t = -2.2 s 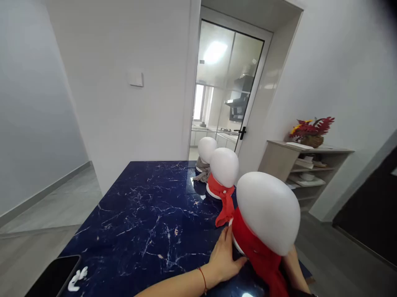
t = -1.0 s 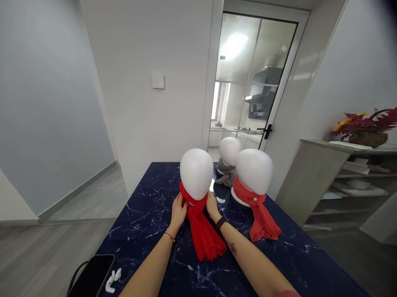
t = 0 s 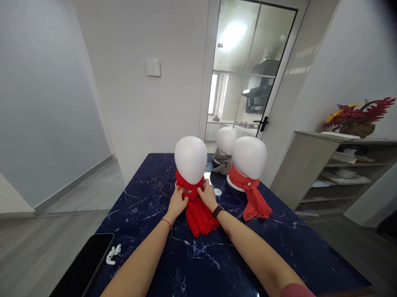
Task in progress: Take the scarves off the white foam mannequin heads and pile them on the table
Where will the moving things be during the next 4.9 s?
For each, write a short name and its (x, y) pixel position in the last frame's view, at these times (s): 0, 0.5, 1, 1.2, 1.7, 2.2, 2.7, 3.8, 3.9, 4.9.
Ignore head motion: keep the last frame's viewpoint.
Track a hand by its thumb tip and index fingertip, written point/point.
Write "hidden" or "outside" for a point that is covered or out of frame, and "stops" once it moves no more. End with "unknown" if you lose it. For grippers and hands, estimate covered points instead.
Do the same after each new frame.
bright red scarf: (195, 205) (192, 202) (189, 201) (184, 198) (182, 198) (186, 198) (185, 194) (188, 193) (189, 193) (186, 195)
left hand: (186, 197)/(188, 194) (178, 195)/(180, 189) (172, 191)/(174, 191) (163, 191)/(165, 190) (159, 193)/(159, 190) (177, 190)/(177, 189) (173, 190)/(168, 183) (184, 194)/(186, 193) (186, 194)/(188, 194) (176, 192)/(178, 179)
right hand: (199, 187)/(201, 183) (208, 184)/(209, 181) (206, 185)/(207, 181) (207, 185)/(208, 181) (210, 184)/(210, 182) (207, 182)/(210, 180) (215, 179)/(220, 177) (201, 189)/(201, 183) (202, 189)/(201, 183) (205, 189)/(203, 184)

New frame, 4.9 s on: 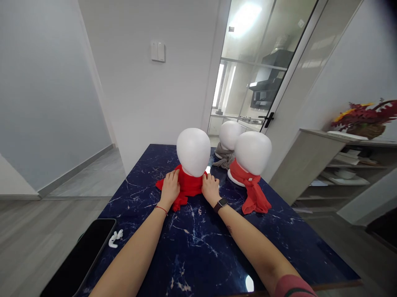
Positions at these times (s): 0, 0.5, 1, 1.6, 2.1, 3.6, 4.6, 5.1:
white foam mannequin head: (194, 154) (194, 154) (194, 154) (192, 154) (203, 149) (226, 136) (176, 135) (160, 134)
left hand: (177, 183)/(180, 170) (181, 187)/(186, 184) (180, 185)/(177, 175) (179, 187)/(182, 179) (177, 178)/(178, 180) (185, 179)/(179, 167) (175, 178)/(173, 172) unknown
right hand: (206, 182)/(204, 176) (194, 188)/(191, 184) (200, 179)/(202, 184) (186, 176)/(197, 169) (191, 170)/(197, 167) (207, 154)/(215, 151) unknown

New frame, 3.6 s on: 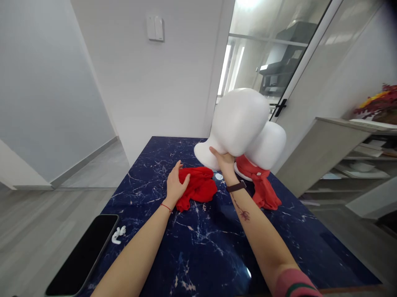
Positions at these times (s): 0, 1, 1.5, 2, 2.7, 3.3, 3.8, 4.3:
white foam mannequin head: (234, 127) (179, 127) (162, 127) (157, 127) stops
bright red scarf: (198, 185) (194, 189) (194, 193) (195, 197) (211, 173) (192, 206) (182, 121) (178, 144)
left hand: (188, 175)/(181, 162) (177, 173)/(175, 166) unknown

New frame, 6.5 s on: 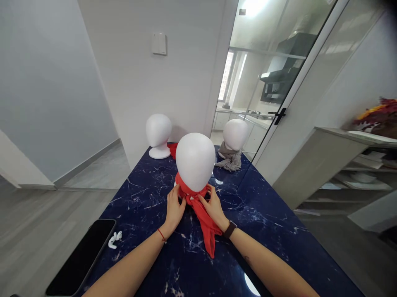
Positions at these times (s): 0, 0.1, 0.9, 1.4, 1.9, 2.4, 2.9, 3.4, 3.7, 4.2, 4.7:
coral scarf: (200, 208) (199, 210) (196, 219) (195, 221) (190, 209) (190, 205) (188, 204) (190, 206) (191, 204) (184, 209) (184, 207)
left hand: (184, 196)/(180, 184) (184, 195)/(179, 185) (188, 204)/(191, 202) (191, 202)/(192, 204) (181, 204)/(186, 200) (184, 201)/(180, 207) (175, 201)/(176, 194) (218, 254)/(227, 247) (201, 211)/(205, 206) (168, 194)/(168, 183) (169, 196)/(168, 181)
right hand: (200, 194)/(205, 184) (201, 196)/(205, 185) (199, 207)/(191, 201) (201, 204)/(196, 204) (204, 200)/(201, 199) (207, 198)/(201, 196) (209, 197)/(204, 195) (208, 200)/(204, 195) (208, 197)/(205, 196) (238, 186)/(237, 179) (217, 190)/(217, 186)

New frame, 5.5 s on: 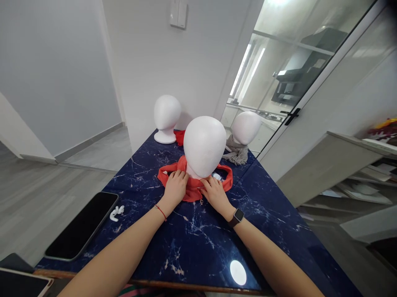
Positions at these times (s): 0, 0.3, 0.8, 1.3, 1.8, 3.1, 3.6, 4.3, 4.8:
white foam mannequin head: (204, 149) (204, 149) (204, 149) (204, 149) (203, 149) (248, 134) (196, 132) (151, 130) (151, 130)
coral scarf: (193, 189) (194, 191) (197, 192) (197, 196) (195, 199) (193, 173) (194, 172) (195, 171) (195, 162)
left hand: (186, 180)/(189, 178) (185, 186)/(180, 179) (193, 189)/(184, 185) (187, 184)/(182, 183) (195, 192)/(183, 170) (185, 184)/(190, 174) unknown
right hand: (202, 188)/(199, 181) (203, 188)/(201, 182) (204, 188)/(210, 182) (208, 192)/(211, 176) (193, 179)/(201, 164) (231, 156)/(230, 150) unknown

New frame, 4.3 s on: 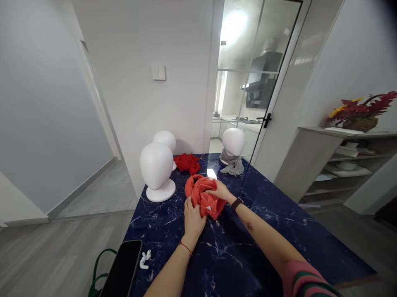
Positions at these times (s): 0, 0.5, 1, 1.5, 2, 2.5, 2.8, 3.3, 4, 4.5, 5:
coral scarf: (205, 196) (203, 187) (198, 181) stops
white foam mannequin head: (233, 143) (233, 143) (233, 143) (233, 144) (241, 148) (244, 168) (236, 174) (240, 176) (240, 176) (244, 175) (247, 173)
grey scarf: (233, 164) (233, 164) (233, 164) (228, 164) (233, 171) (235, 200) (239, 213) (246, 213) (219, 212) (239, 208) (246, 214)
left hand: (204, 211)/(202, 208) (196, 193)/(196, 182) (199, 194)/(196, 186) (193, 192)/(188, 181) (193, 188)/(183, 179) (229, 216)/(238, 201) (229, 217)/(235, 203) (229, 208)/(231, 204) (211, 201)/(214, 193) (234, 216)/(239, 213) (239, 217)/(243, 210)
right hand: (206, 193)/(209, 181) (227, 198)/(222, 191) (237, 167)/(238, 161) (230, 162)/(231, 158) (243, 170)/(241, 165) (240, 206)/(238, 197) (243, 215)/(241, 209) (258, 200)/(262, 209) (261, 197)/(261, 186) unknown

